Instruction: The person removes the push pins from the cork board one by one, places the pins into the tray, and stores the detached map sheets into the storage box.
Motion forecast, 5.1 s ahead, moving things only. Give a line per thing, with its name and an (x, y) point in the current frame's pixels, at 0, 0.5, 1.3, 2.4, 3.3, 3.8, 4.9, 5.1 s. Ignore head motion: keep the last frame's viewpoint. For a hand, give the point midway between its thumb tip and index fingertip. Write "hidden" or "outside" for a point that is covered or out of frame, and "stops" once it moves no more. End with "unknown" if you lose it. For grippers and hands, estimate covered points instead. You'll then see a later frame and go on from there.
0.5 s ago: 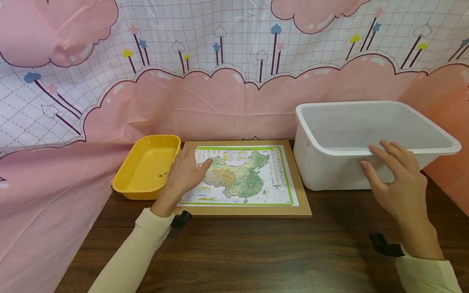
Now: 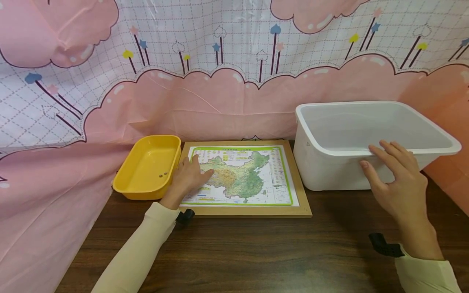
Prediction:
green-bordered China map sheet: (239, 174) (239, 174) (239, 174) (242, 171) (233, 148) (233, 128) (250, 83) (248, 82)
left hand: (208, 161) (210, 166) (208, 166) (199, 160) (188, 138) (183, 120) (189, 80) (191, 80)

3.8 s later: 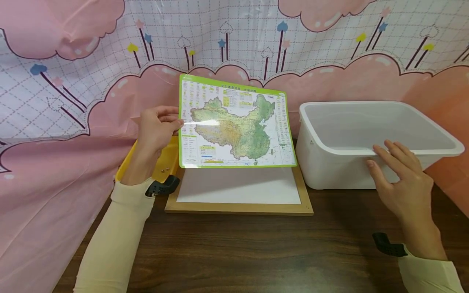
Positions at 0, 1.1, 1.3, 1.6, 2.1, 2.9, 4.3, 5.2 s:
green-bordered China map sheet: (236, 126) (255, 80) (254, 79) (249, 78) (244, 77) (278, 83) (308, 115) (312, 121)
left hand: (186, 116) (193, 76) (195, 76) (195, 76) (196, 75) (236, 72) (263, 113) (266, 118)
right hand: (372, 154) (373, 153) (369, 152) (354, 148) (331, 147) stops

